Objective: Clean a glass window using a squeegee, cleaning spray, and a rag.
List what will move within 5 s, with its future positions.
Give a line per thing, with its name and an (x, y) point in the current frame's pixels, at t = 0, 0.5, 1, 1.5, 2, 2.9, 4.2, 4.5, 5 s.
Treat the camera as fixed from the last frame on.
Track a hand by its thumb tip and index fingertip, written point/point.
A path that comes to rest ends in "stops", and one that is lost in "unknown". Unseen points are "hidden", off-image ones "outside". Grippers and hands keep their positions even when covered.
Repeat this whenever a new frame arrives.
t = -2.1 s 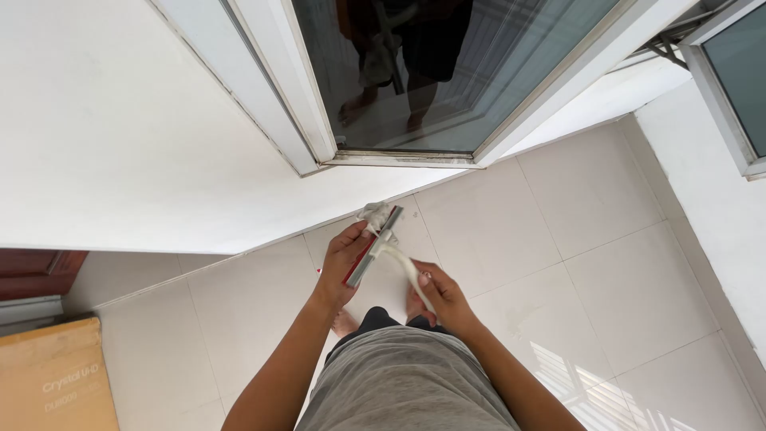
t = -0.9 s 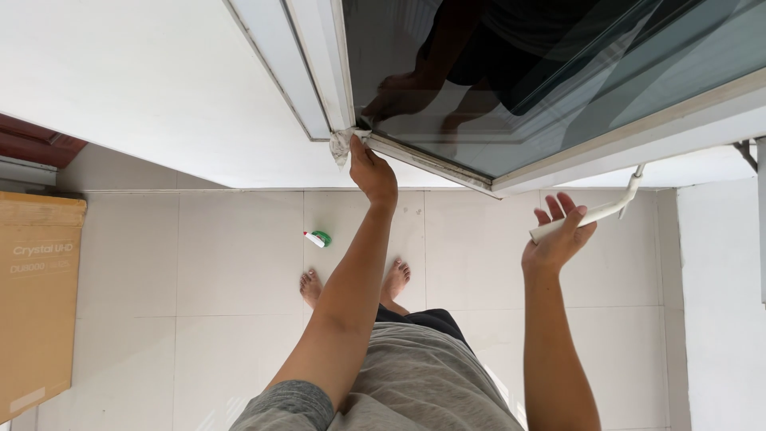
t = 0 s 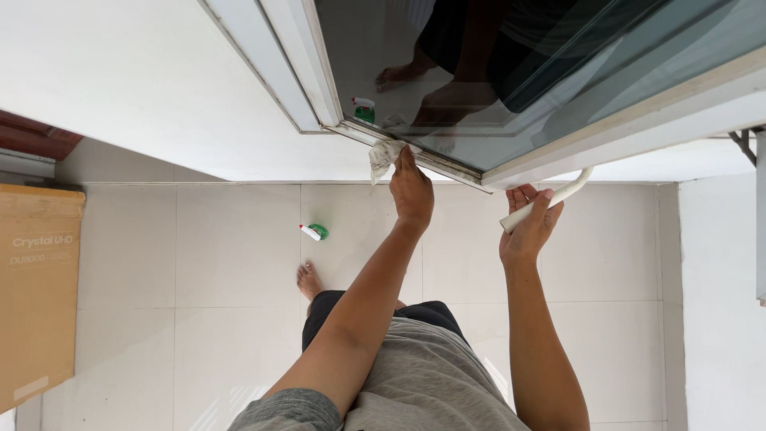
white squeegee with red blade: (572, 188) (576, 185) (574, 186) (570, 189) (578, 217) (559, 193) (559, 189) (580, 197) (627, 169)
dirty white rag: (383, 158) (441, 180) (462, 185) (475, 194) (387, 182) (328, 143) (468, 188) (457, 230) (377, 265)
white-framed glass window sash: (491, 81) (475, 81) (464, 81) (454, 86) (479, 79) (485, 80) (464, 96) (471, 111) (479, 115)
left hand: (411, 169)/(406, 147) (467, 193)/(467, 170) (484, 194)/(485, 178) (465, 192)/(471, 180) (376, 189)/(378, 174) (354, 146)/(339, 127) (484, 203)/(478, 193) (446, 232)/(445, 220) (358, 268)/(361, 252)
right hand: (550, 192)/(545, 187) (554, 191)/(544, 187) (552, 191)/(543, 182) (549, 194)/(540, 185) (542, 232)/(540, 233) (537, 198)/(535, 196) (536, 196)/(527, 197) (554, 202)/(549, 198) (589, 182)/(592, 167)

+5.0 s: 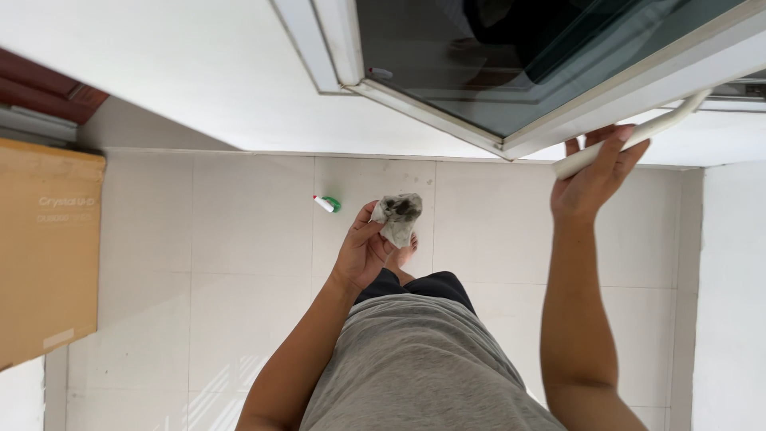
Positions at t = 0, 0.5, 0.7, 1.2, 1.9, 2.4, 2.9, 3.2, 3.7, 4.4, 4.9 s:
white squeegee with red blade: (670, 117) (656, 156) (626, 216) (567, 277) (533, 265) (609, 242) (587, 157) (605, 121) (571, 114) (533, 139) (573, 130)
dirty white rag: (399, 217) (357, 302) (323, 378) outside (484, 425) (616, 317) (610, 240) (573, 206) (549, 163) (531, 184) (598, 205)
white-framed glass window sash: (515, 60) (502, 97) (492, 141) (493, 198) (230, 88) (230, 88) (230, 88) (230, 88) (230, 88) (229, 19) (362, 122)
left hand: (379, 218)/(383, 203) (348, 322)/(351, 318) (335, 409)/(345, 402) outside outside (616, 342)/(629, 340) (626, 238)/(640, 229) (615, 224)/(627, 201) outside (704, 315)/(691, 353) (661, 208)/(588, 206)
right hand: (627, 130)/(631, 118) (623, 169)/(636, 145) (603, 224)/(617, 198) (526, 304)/(537, 266) (516, 312)/(509, 297) (577, 297)/(583, 283) (560, 211)/(563, 196) (568, 179)/(592, 162) (583, 154)/(571, 142) (561, 169)/(539, 154) (590, 185)/(599, 158)

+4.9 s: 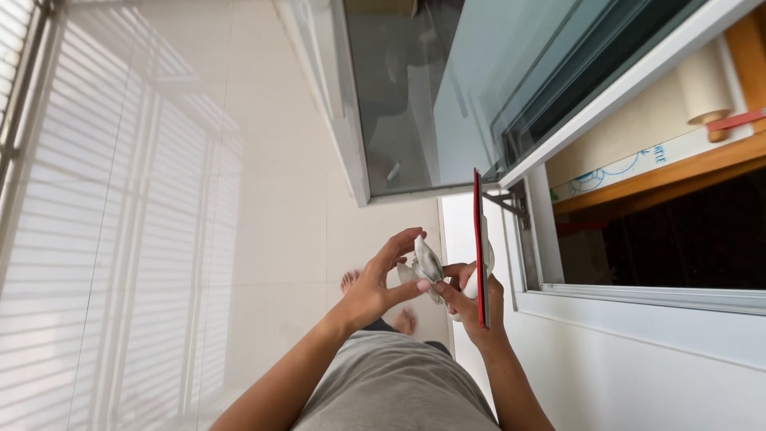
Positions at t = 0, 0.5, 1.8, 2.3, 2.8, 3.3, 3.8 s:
white squeegee with red blade: (483, 257) (421, 271) (245, 197) (236, 194) (227, 191) (193, 167) (244, 249)
dirty white rag: (424, 269) (352, 265) (254, 208) (248, 210) (241, 211) (205, 198) (265, 296)
green spray bottle: (393, 177) (393, 177) (393, 177) (386, 173) (290, 195) (262, 212) (333, 299)
left hand: (429, 282)/(423, 237) (353, 258)/(348, 243) (254, 200)/(257, 205) unknown
right hand: (439, 284)/(463, 288) (415, 300)/(422, 311) (375, 180)/(394, 185) (386, 175)/(389, 173) (297, 192)/(305, 192) (264, 217)/(277, 204) (327, 278)/(348, 261)

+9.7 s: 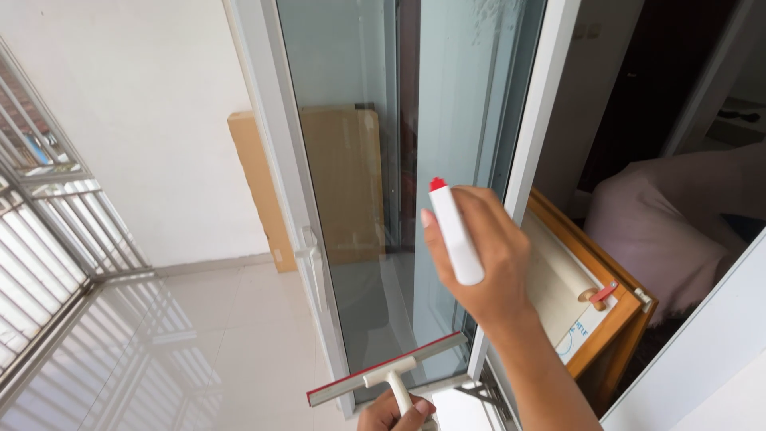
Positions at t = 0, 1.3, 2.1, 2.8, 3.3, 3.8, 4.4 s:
white squeegee with red blade: (395, 381) outside outside outside outside outside outside
green spray bottle: (457, 239) (444, 378) (446, 424) outside outside outside outside
left hand: (420, 400)/(422, 410) outside outside outside outside outside outside
right hand: (427, 210)/(442, 190) (424, 352)/(430, 342) (426, 401)/(431, 391) (452, 417)/(459, 413) outside outside outside

